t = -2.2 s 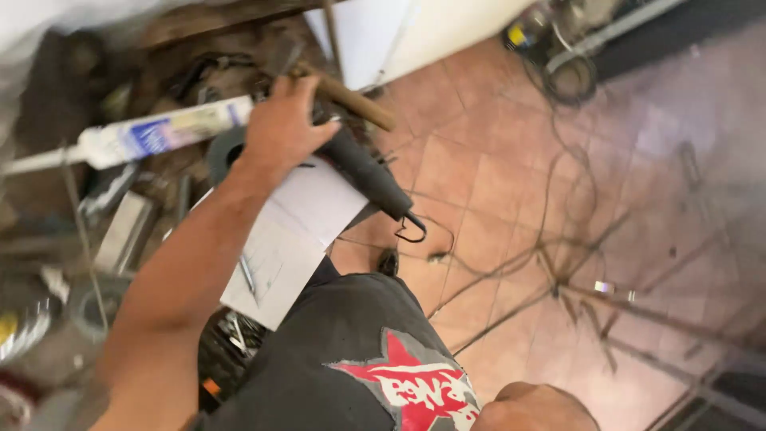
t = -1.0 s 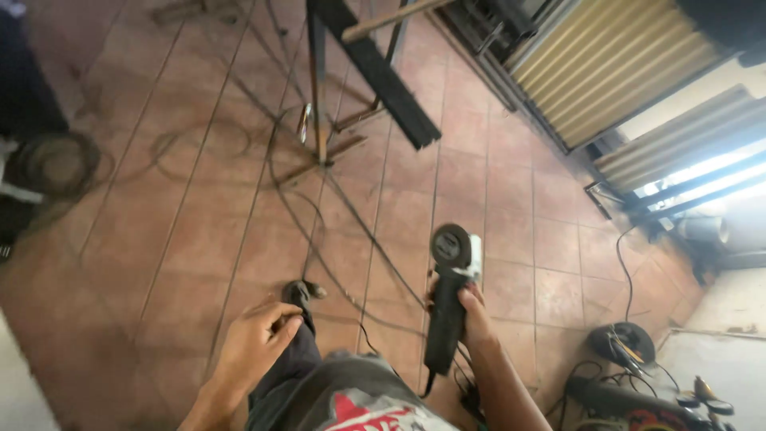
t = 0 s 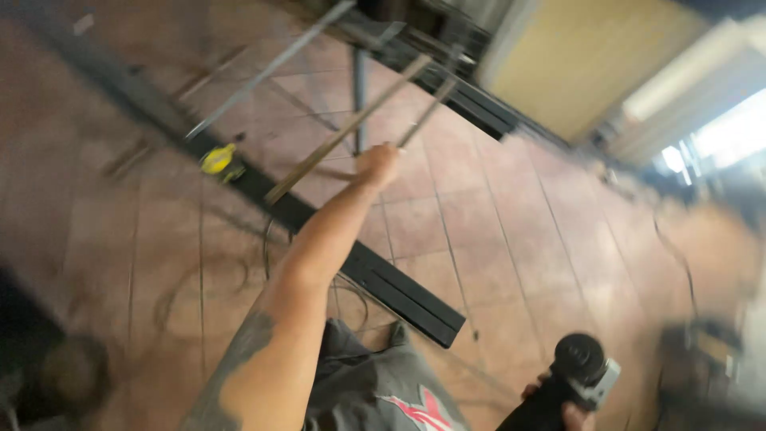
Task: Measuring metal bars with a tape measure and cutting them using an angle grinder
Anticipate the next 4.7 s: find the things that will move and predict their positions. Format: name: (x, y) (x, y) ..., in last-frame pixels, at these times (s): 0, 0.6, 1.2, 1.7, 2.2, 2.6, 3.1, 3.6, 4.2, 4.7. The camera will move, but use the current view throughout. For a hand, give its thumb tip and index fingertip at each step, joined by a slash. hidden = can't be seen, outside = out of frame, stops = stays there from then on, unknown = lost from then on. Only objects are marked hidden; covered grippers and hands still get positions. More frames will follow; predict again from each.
black and silver angle grinder: (557, 399) outside outside outside outside outside stops
rusty angle iron bar: (397, 146) (363, 295) (372, 294) (365, 293) (370, 287) stops
left hand: (394, 158)/(386, 149) (386, 313)/(382, 303) (478, 366)/(478, 358) (480, 380)/(479, 354) (446, 345)/(470, 330) (451, 340)/(472, 331) (452, 341)/(472, 334) (452, 341)/(471, 335) (449, 352)/(471, 328) (447, 352)/(471, 331)
right hand: (561, 418)/(558, 379) outside outside outside outside outside outside outside outside outside

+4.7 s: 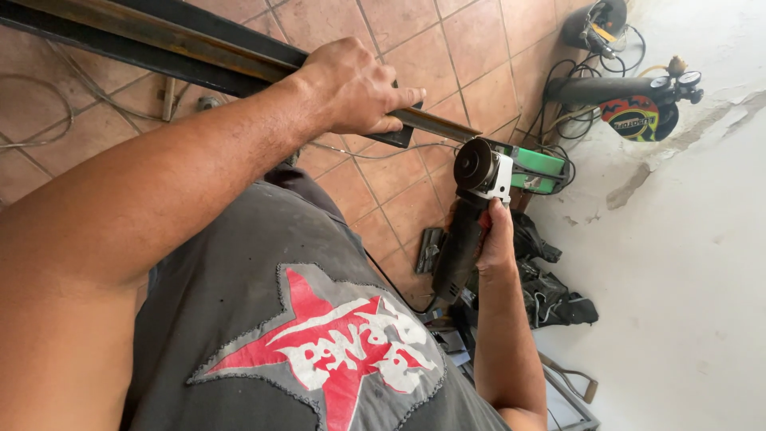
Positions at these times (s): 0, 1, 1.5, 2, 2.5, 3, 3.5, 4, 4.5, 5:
rusty angle iron bar: (254, 65) (262, 69) (262, 70) (264, 69) (260, 67) (266, 62) stops
right hand: (495, 200)/(469, 193) (496, 194)/(457, 191) (494, 194)/(453, 195) (497, 191)/(456, 195) (497, 202)/(466, 198) (503, 193)/(480, 192) (499, 187)/(476, 181) (501, 186)/(456, 192) (496, 189)/(461, 193) (492, 190)/(464, 189)

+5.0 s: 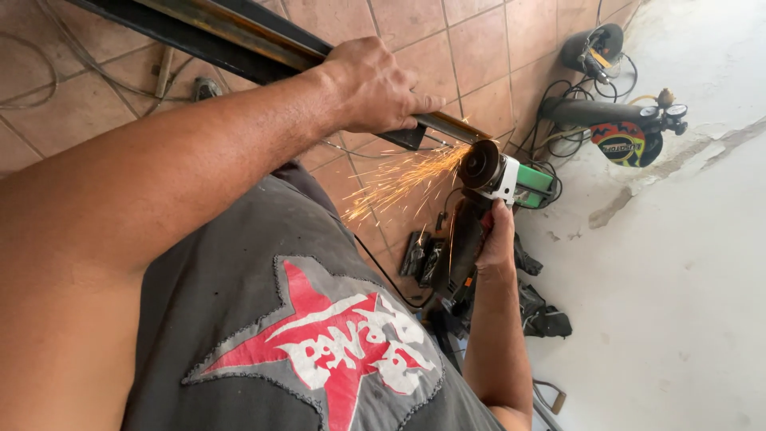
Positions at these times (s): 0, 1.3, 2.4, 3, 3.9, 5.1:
black and silver angle grinder: (474, 220) (468, 217) (466, 218) (462, 221) (445, 225) (496, 239)
rusty angle iron bar: (290, 53) (283, 50) (282, 50) (278, 48) (261, 38) (283, 47)
left hand: (418, 131)/(444, 103) (414, 128)/(444, 97) (413, 126)/(445, 98) (408, 125)/(441, 96) (408, 122)/(442, 92) (419, 103)/(432, 94)
right hand: (498, 200)/(469, 196) (493, 198)/(464, 199) (481, 196)/(468, 196) (487, 209)/(471, 198) (468, 207)/(451, 198) (526, 220)/(492, 206)

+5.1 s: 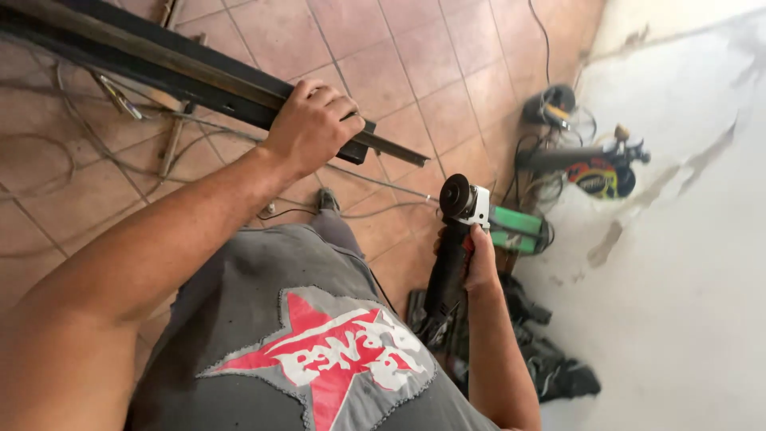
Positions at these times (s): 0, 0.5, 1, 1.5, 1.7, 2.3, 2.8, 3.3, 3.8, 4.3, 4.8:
black and silver angle grinder: (454, 249) (500, 196) (505, 177) (499, 157) (495, 155) (496, 156) (494, 152) (502, 160) (498, 161) stops
rusty angle iron bar: (227, 83) (314, 108) (354, 107) (351, 102) stops
left hand: (352, 123)/(362, 115) (364, 126)/(362, 109) (367, 118)/(342, 80) (365, 118)/(345, 83) (362, 113)/(349, 84) stops
right hand: (476, 225)/(446, 219) (508, 178)/(490, 174) (504, 162)/(483, 155) (486, 140)/(476, 149) (483, 138)/(471, 149) (485, 139)/(471, 153) (483, 134)/(470, 149) (489, 147)/(477, 154) (484, 145)/(471, 153) stops

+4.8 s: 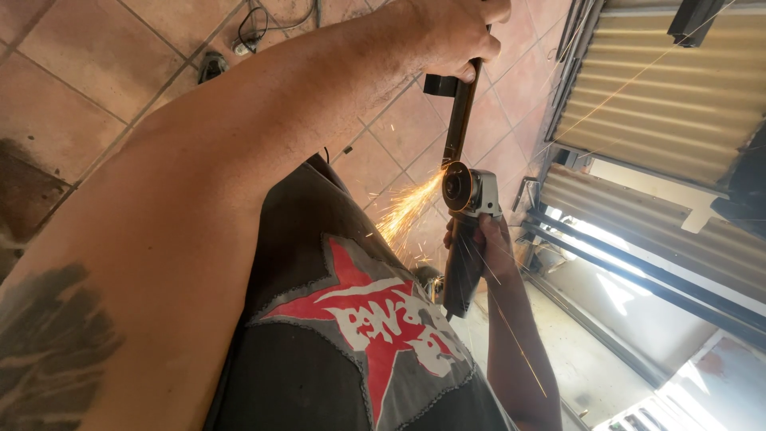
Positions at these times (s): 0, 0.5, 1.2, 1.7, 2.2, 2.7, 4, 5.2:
right hand: (483, 216)/(455, 211) (482, 216)/(455, 210) (489, 220)/(462, 215) (489, 212)/(459, 207) (492, 205)/(463, 202) (492, 202)/(461, 202) (483, 216)/(462, 206) (474, 226)/(454, 216)

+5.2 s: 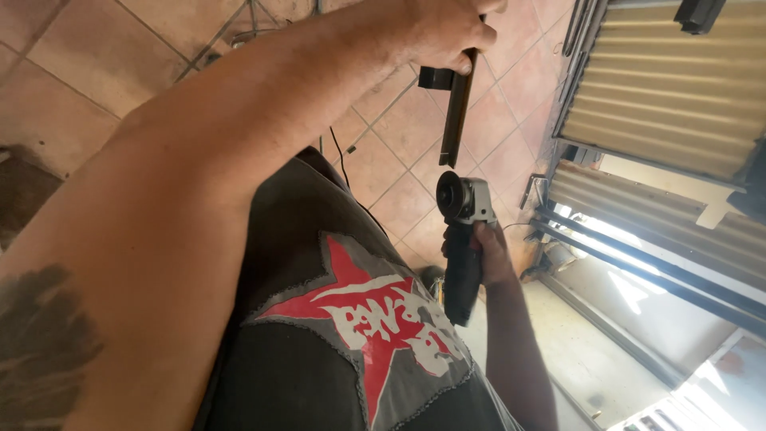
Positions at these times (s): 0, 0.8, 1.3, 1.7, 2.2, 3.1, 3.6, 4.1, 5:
black and silver angle grinder: (463, 245) (440, 265) (431, 267) (433, 241) (439, 234) (440, 217) (431, 272) (460, 256) (465, 238)
rusty angle iron bar: (464, 66) (473, 73) (463, 76) (460, 83) (458, 89) (458, 89) (465, 85) (464, 91) (469, 79)
left hand: (463, 70)/(482, 45) (461, 115)/(471, 92) (456, 107)/(461, 85) (446, 108)/(461, 84) (454, 108)/(460, 90) (454, 110)/(462, 85) (478, 110)/(474, 83) (492, 101)/(469, 79) (488, 106)/(464, 77)
right hand: (478, 227)/(458, 218) (461, 256)/(455, 240) (423, 258)/(457, 245) (403, 236)/(453, 218) (415, 231)/(465, 213) (416, 218)/(465, 195) (445, 256)/(441, 241) (483, 237)/(453, 229) (488, 219)/(455, 212)

